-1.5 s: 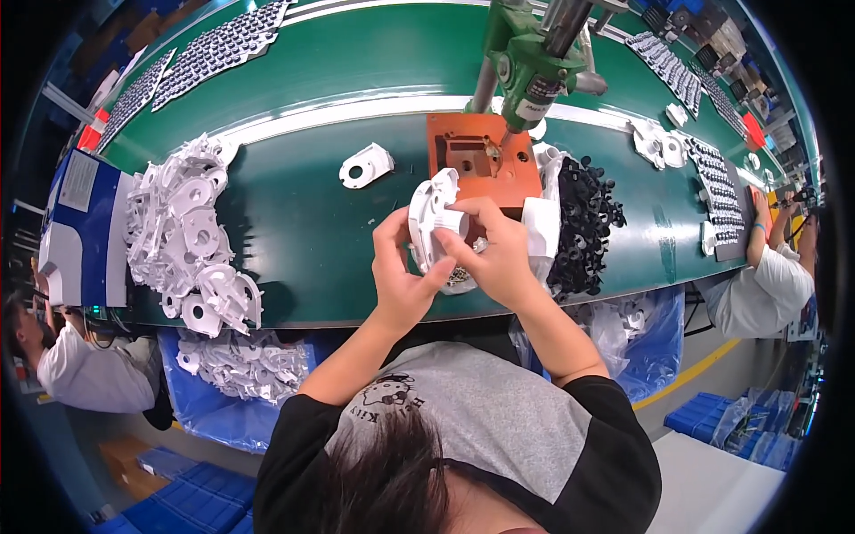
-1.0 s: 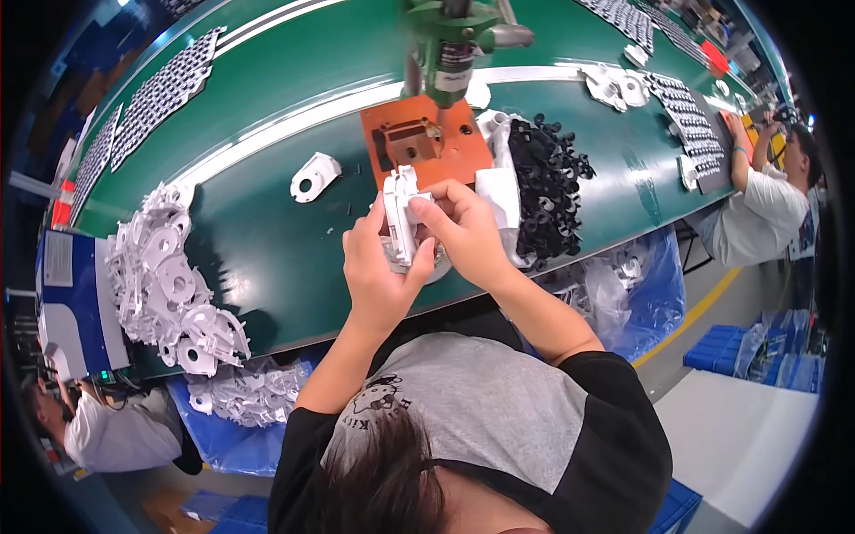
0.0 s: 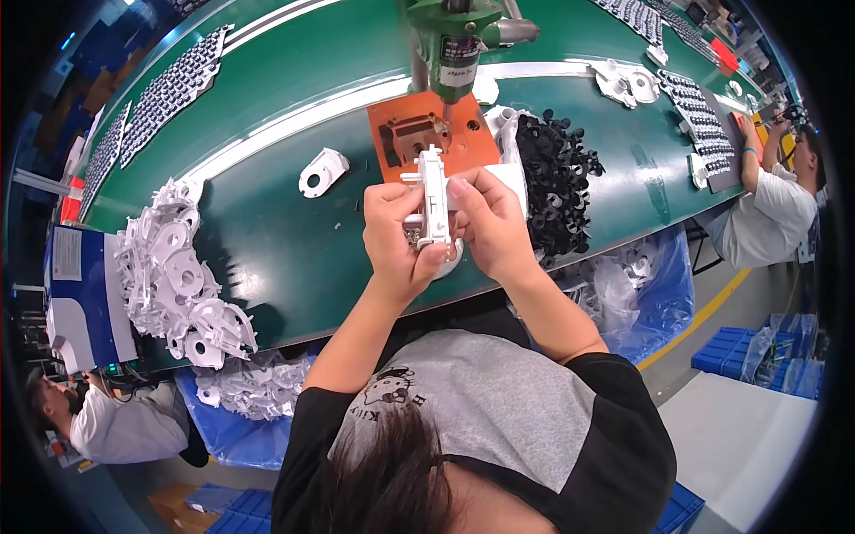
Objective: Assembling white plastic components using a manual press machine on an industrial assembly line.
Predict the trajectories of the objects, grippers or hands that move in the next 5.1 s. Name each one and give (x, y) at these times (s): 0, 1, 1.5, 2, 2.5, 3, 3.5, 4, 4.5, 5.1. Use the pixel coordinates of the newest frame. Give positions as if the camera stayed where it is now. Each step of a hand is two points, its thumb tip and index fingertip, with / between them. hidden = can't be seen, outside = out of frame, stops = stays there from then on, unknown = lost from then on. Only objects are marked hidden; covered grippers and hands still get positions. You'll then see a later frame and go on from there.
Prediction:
white plastic housing with tube: (433, 200) (428, 159) (433, 136) (428, 134) (417, 136) (414, 140) stops
small black plastic clip: hidden hidden (601, 156) (519, 108) (449, 127) stops
small metal pin: hidden hidden hidden hidden hidden hidden hidden (427, 221) (463, 121) (457, 121)
left hand: (446, 250)/(416, 184) (384, 130)/(389, 128) (406, 125)/(388, 109) (446, 191)/(420, 138) (450, 186)/(426, 131) (451, 183)/(426, 131) (427, 156)/(419, 134) stops
right hand: (457, 178)/(444, 190) (596, 155)/(604, 144) (600, 158)/(609, 151) (526, 114)/(523, 99) (460, 130)/(460, 121) (465, 137)/(458, 129) (430, 243)/(428, 240) (432, 222)/(438, 216) (475, 124)/(472, 121) (460, 123)/(462, 113)

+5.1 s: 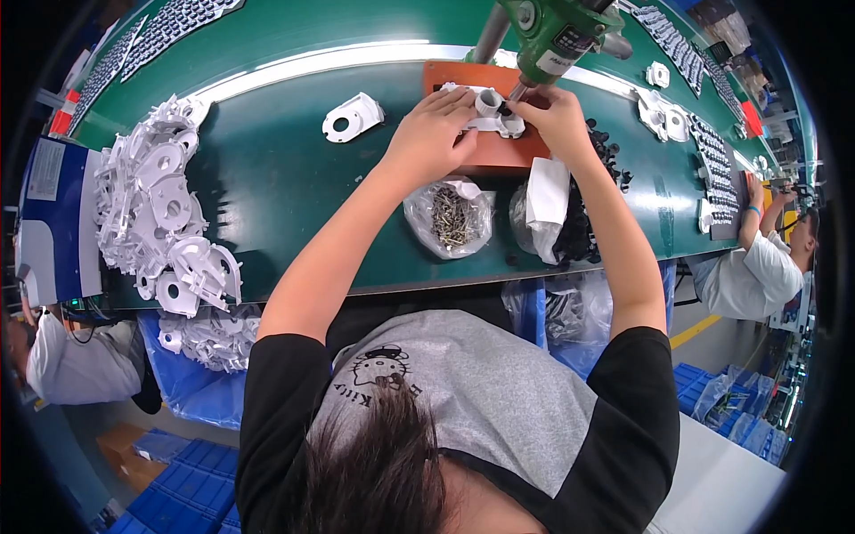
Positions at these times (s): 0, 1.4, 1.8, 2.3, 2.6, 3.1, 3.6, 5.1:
white plastic housing with tube: (489, 112) (493, 110) (497, 107) (446, 79) (362, 5) (605, 68) stops
white plastic housing with tube: hidden hidden hidden hidden hidden (649, 101) (442, 174) (483, 111)
left hand: (473, 130)/(473, 106) (480, 164)/(469, 108) (481, 141)/(470, 99) (444, 71)/(434, 62) (406, 45)/(362, 14) (164, 107)/(163, 101) (390, 132)/(440, 138) (462, 83)/(455, 68)
right hand: (513, 106)/(515, 97) (753, 201)/(758, 190) (751, 185)/(741, 180) (564, 48)/(557, 29) (526, 74)/(517, 56) (650, 101)/(655, 91) (453, 204)/(460, 161) (621, 192)/(626, 192)

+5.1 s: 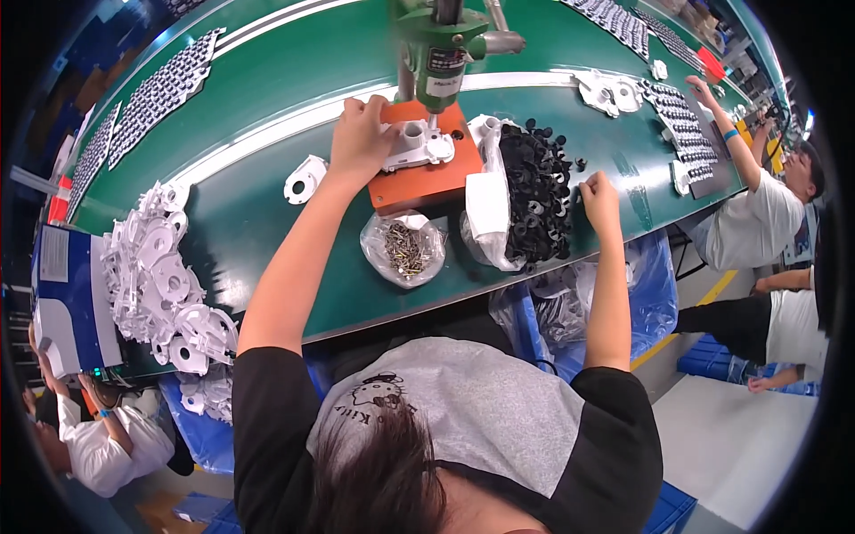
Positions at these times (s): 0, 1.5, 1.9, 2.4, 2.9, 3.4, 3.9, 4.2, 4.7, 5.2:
small black plastic clip: (583, 188) (437, 131) (431, 135) stops
small metal pin: hidden hidden hidden hidden (399, 244) (458, 136) (439, 128) (438, 131) hidden hidden
left hand: (392, 124)/(384, 112) (416, 175)/(405, 157) (423, 198)/(414, 155) (421, 195)/(411, 153) (421, 197)/(410, 152) (421, 196)/(410, 154) (423, 196)/(407, 156) stops
right hand: (582, 181)/(588, 180) (441, 130)/(442, 122) (446, 152)/(439, 138) (410, 239)/(410, 229) (404, 243)/(404, 237) (464, 136)/(459, 129) (435, 125)/(443, 120) (442, 142)/(444, 128) (446, 153)/(439, 134) (444, 164)/(439, 140)

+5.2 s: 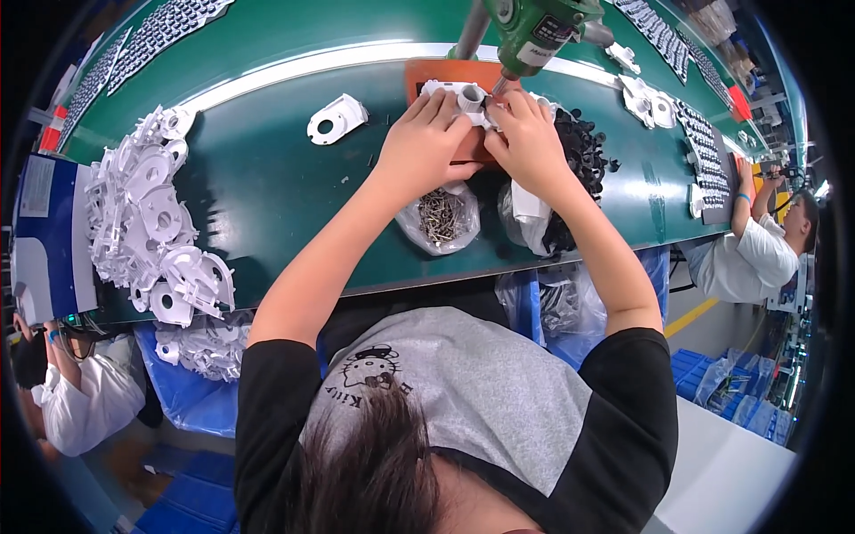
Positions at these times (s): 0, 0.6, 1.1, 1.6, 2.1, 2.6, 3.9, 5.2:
white plastic housing with tube: (469, 104) (472, 108) (455, 108) (448, 108) (362, 18) (408, 11) stops
white plastic housing with tube: hidden hidden hidden hidden (640, 125) (649, 137) (467, 193) (425, 168)
metal press lever: hidden hidden (630, 135) outside hidden hidden hidden hidden
white plastic cover plate: hidden hidden hidden hidden hidden hidden (277, 247) (246, 184)
white plastic cover plate: hidden hidden hidden hidden hidden hidden (293, 215) (403, 189)
left hand: (468, 161)/(460, 118) (469, 162)/(459, 121) (464, 165)/(453, 114) (438, 114)/(445, 86) (394, 37)/outside (236, 281)/(184, 269) (289, 244)/(235, 215) (370, 171)/(373, 156)
right hand: (491, 131)/(490, 106) outside (662, 287)/(640, 283) outside (620, 116)/(636, 118) (637, 131)/(660, 127) (484, 244)/(482, 156) (488, 222)/(490, 155)

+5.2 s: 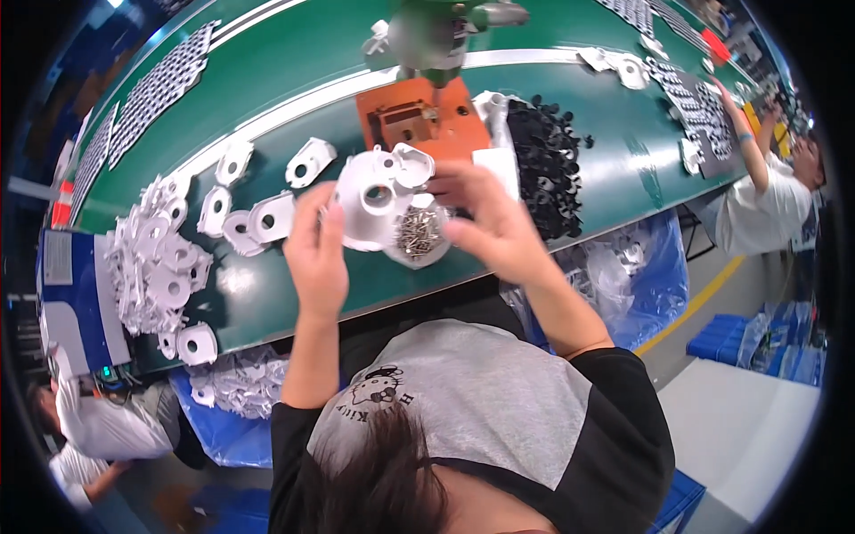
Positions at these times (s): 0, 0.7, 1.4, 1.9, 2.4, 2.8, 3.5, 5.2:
white plastic housing with tube: (382, 191) (424, 119) (409, 120) (412, 123) (412, 123) (411, 123) (412, 122) (420, 118)
small black plastic clip: hidden (579, 106) (446, 113) (439, 114) stops
small metal pin: hidden hidden hidden hidden hidden (411, 218) (451, 107) hidden
left hand: (331, 204)/(335, 190) (401, 104)/(391, 81) (441, 171)/(406, 113) (407, 149)/(406, 117) (405, 147)/(407, 118) (404, 149)/(405, 120) (404, 150)/(406, 118) (416, 144)/(409, 107)
right hand: (443, 229)/(436, 165) (572, 107)/(576, 103) (442, 113)/(443, 103) (421, 218)/(421, 208) (406, 238)/(409, 232) (419, 217)/(420, 212) (450, 100)/(452, 99) outside

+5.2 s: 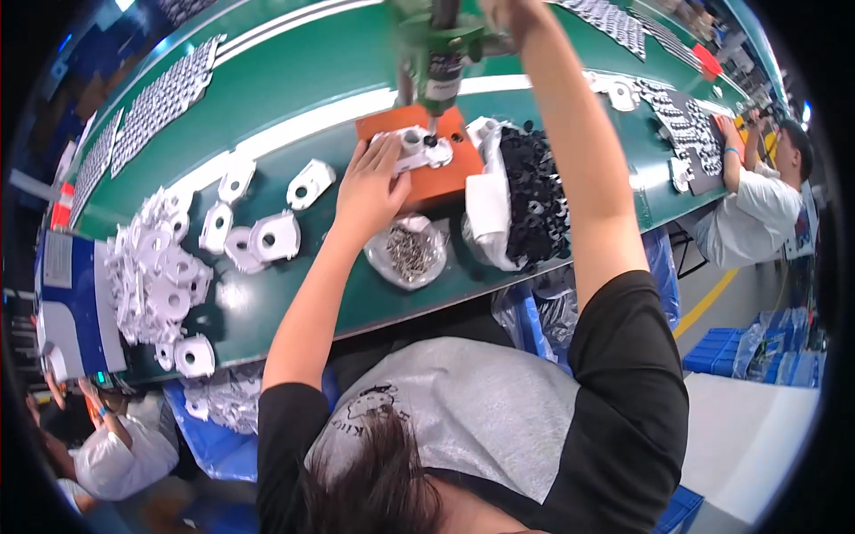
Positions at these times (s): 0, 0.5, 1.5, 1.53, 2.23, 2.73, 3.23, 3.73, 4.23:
white plastic housing with tube: (413, 148) (374, 152) (335, 32) (335, 32) (335, 32) (335, 32) (335, 32) hidden hidden
white plastic housing with tube: (597, 83) (597, 83) (578, 104) (579, 105) (602, 160) (393, 266) (392, 278) (434, 239) (414, 143)
white plastic cover plate: (274, 236) (274, 238) (273, 243) (273, 241) (274, 211) (381, 274) (387, 281) (423, 255) hidden
left hand: (408, 172)/(402, 136) (363, 150)/(363, 140) (271, 267)/(254, 219) (267, 269)/(254, 225) (255, 228)/(249, 208) (380, 249)/(373, 218) (391, 256)/(382, 221) (409, 268)/(411, 240) (400, 168)/(394, 160)
right hand: outside (560, 90)/(570, 80) (568, 109)/(568, 90) (573, 111)/(572, 94) (597, 166)/(609, 132) (407, 285)/(358, 205) (409, 282)/(373, 241) (454, 219)/(431, 220) (577, 169)/(583, 159)

